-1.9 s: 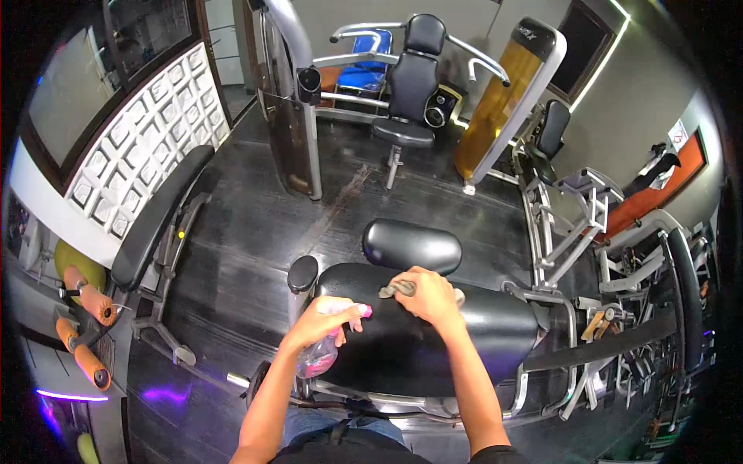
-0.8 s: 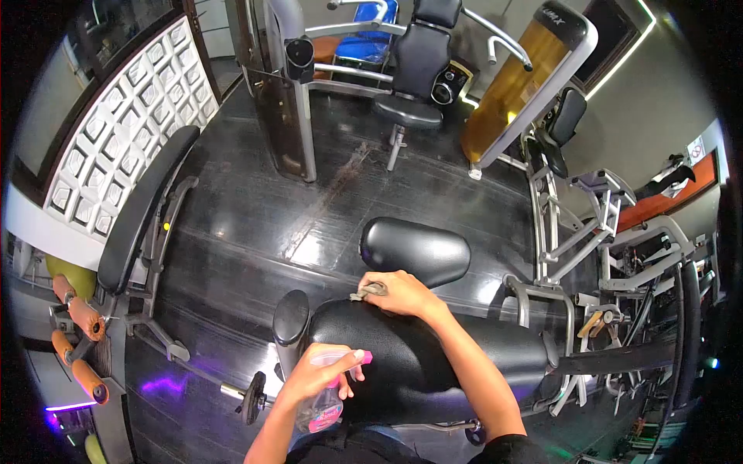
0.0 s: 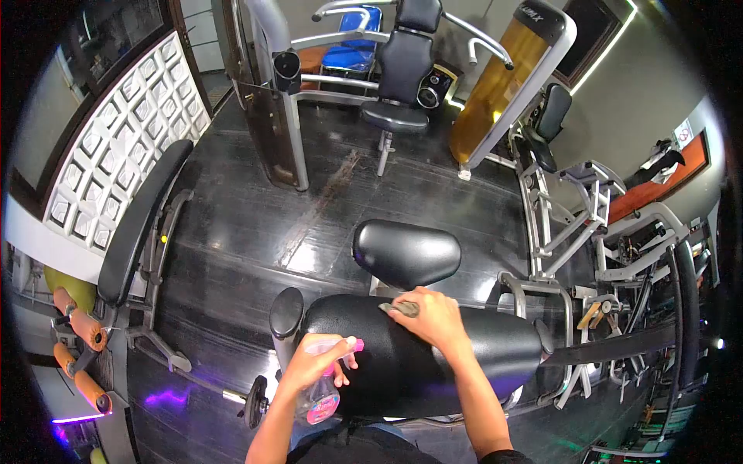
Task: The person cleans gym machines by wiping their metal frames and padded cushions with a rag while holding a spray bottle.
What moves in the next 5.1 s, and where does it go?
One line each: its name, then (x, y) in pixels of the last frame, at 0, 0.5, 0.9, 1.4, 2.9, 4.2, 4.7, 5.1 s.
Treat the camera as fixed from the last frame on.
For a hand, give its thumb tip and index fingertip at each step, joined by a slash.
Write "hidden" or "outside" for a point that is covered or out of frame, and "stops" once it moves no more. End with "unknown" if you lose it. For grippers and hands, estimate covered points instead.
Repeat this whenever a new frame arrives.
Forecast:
clear spray bottle with pink nozzle: (322, 383) (324, 383) (324, 382) (324, 382) (362, 386) (368, 380) (369, 378) (364, 383)
grey-beige rag: (405, 309) (388, 320) (429, 327) (417, 350) (469, 338) (440, 300) (467, 305) (477, 314)
left hand: (352, 339)/(357, 351) (351, 335)/(355, 350) (352, 332)/(355, 347) (349, 328)/(352, 343) (378, 324)/(383, 342) (383, 323)/(385, 349) (379, 322)/(383, 346) (381, 319)/(381, 340)
right hand: (392, 310)/(400, 302) (383, 321)/(387, 310) (410, 324)/(421, 318) (411, 355)/(411, 342) (458, 340)/(459, 329) (430, 304)/(429, 298) (459, 309)/(458, 304) (469, 310)/(471, 301)

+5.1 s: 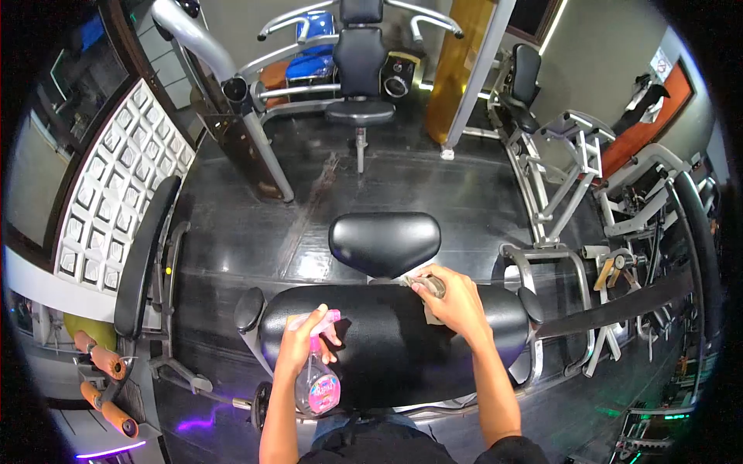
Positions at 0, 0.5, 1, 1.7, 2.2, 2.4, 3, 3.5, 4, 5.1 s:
clear spray bottle with pink nozzle: (317, 369) (343, 358) (347, 360) (340, 363) (341, 362) (341, 363) (340, 364) (344, 366) (383, 363) (379, 360)
grey-beige rag: (430, 289) (467, 390) (478, 411) (401, 278) (433, 297) (396, 311) (405, 330) (457, 326) (469, 337) (463, 300)
left hand: (322, 304)/(333, 327) (381, 295)/(381, 314) (376, 297)/(385, 304) (358, 298)/(371, 318) (360, 302)/(367, 328) (359, 302)/(366, 328) (360, 299)/(368, 325) (374, 298)/(377, 324) (425, 299)/(421, 321) (396, 300)/(403, 322)
right hand: (418, 285)/(421, 276) (461, 378)/(465, 367) (480, 399)/(485, 388) (389, 284)/(390, 277) (418, 300)/(420, 293) (393, 313)/(392, 306) (400, 332)/(404, 321) (454, 327)/(458, 317) (466, 337)/(470, 320) (457, 303)/(452, 294)

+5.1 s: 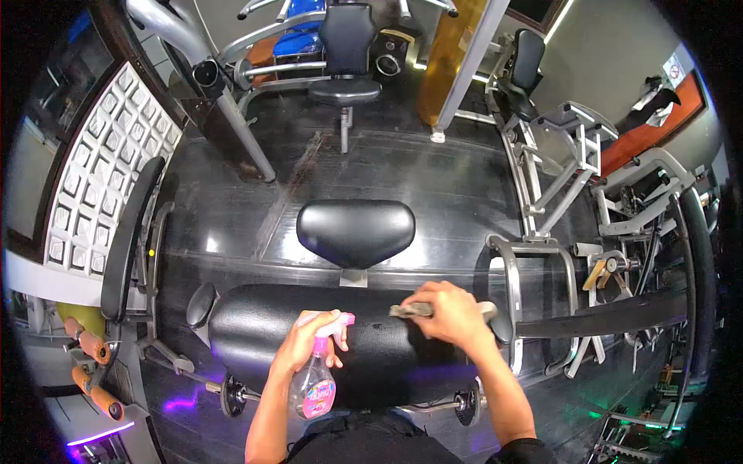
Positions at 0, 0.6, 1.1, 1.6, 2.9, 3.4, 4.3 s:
clear spray bottle with pink nozzle: (316, 370) (316, 370) (316, 368) (317, 367) (320, 368) (355, 375) (366, 381)
grey-beige rag: (418, 310) (413, 292) (376, 283) (404, 285) (404, 327) (476, 347) (461, 322)
left hand: (336, 309)/(346, 331) (331, 308)/(346, 331) (328, 304)/(345, 329) (325, 299)/(343, 327) (339, 297)/(349, 317) (407, 316)/(400, 330) (379, 312)/(389, 339)
right hand: (411, 313)/(406, 303) (404, 297)/(400, 287) (370, 288)/(368, 280) (399, 292)/(397, 282) (397, 326)/(402, 314) (469, 348)/(473, 335) (455, 325)/(458, 315)

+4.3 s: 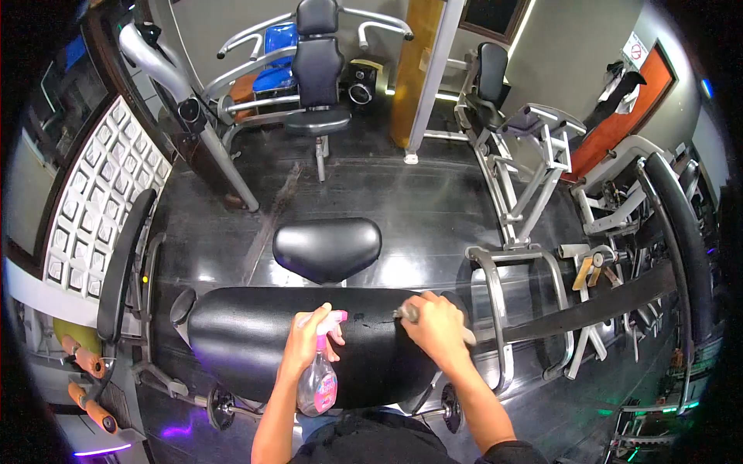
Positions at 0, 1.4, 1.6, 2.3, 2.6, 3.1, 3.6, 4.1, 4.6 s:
clear spray bottle with pink nozzle: (318, 367) (344, 366) (343, 366) (344, 365) (343, 367) (343, 366) (342, 373) (348, 393) (303, 387)
grey-beige rag: (411, 313) (385, 290) (378, 282) (409, 305) (413, 288) (426, 342) (432, 314) (432, 337) (401, 348)
left hand: (326, 301)/(339, 329) (364, 304)/(372, 331) (362, 303)/(369, 332) (362, 304)/(371, 329) (364, 301)/(370, 328) (362, 298)/(369, 326) (365, 312)/(375, 324) (380, 344)/(382, 358) (312, 346)/(325, 340)
right hand: (405, 316)/(408, 306) (391, 293)/(381, 285) (381, 285)/(375, 279) (412, 309)/(407, 299) (413, 289)/(413, 280) (431, 341)/(430, 327) (432, 319)/(436, 305) (431, 341)/(440, 328) (395, 349)/(408, 336)

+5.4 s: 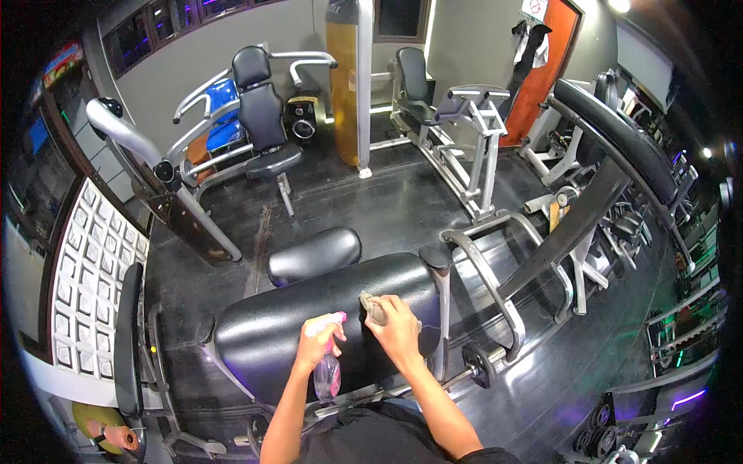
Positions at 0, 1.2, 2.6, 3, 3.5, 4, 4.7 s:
clear spray bottle with pink nozzle: (327, 362) (302, 374) (263, 384) (264, 385) (258, 389) (234, 395) (230, 400)
grey-beige rag: (374, 309) (379, 305) (317, 322) (343, 316) (306, 332) (272, 350) (262, 353)
left hand: (336, 321)/(344, 322) (306, 337)/(315, 338) (275, 352)/(286, 349) (271, 350)/(284, 348) (257, 357)/(267, 363) (225, 364)/(235, 361) (219, 366)/(231, 366)
right hand: (372, 314)/(378, 298) (373, 305)/(382, 293) (313, 325)/(319, 311) (333, 320)/(341, 307) (303, 337)/(306, 323) (268, 351)/(266, 338) (259, 355)/(257, 341)

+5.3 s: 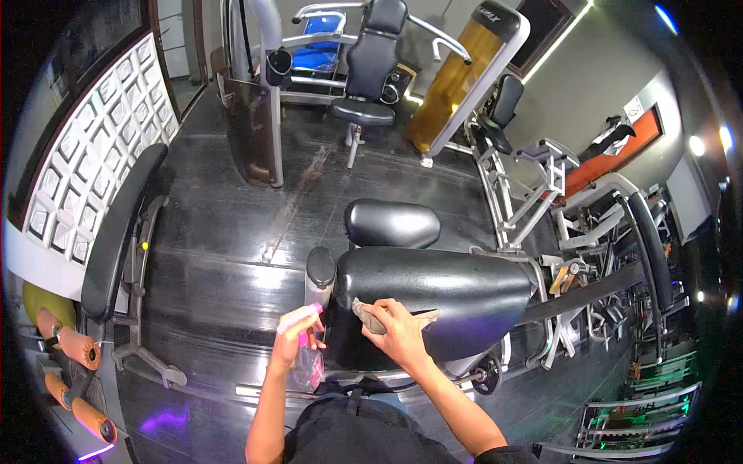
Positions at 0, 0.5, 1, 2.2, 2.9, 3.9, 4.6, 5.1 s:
clear spray bottle with pink nozzle: (306, 353) (299, 352) (293, 362) (293, 431) (281, 380) (312, 354) (341, 350) (341, 348)
grey-beige rag: (371, 318) (353, 302) (349, 298) (384, 419) (382, 316) (372, 332) (412, 331) (390, 330)
left hand: (312, 312)/(320, 315) (300, 313)/(309, 315) (296, 326)/(303, 330) (293, 402)/(301, 400) (297, 346)/(303, 347) (335, 322)/(339, 318) (362, 315)/(368, 321) (362, 313)/(367, 322)
right hand: (366, 321)/(368, 303) (345, 309)/(347, 290) (340, 306)/(342, 288) (389, 408)/(387, 397) (376, 313)/(385, 304) (373, 331)/(379, 317) (407, 329)/(415, 318) (389, 328)/(397, 317)

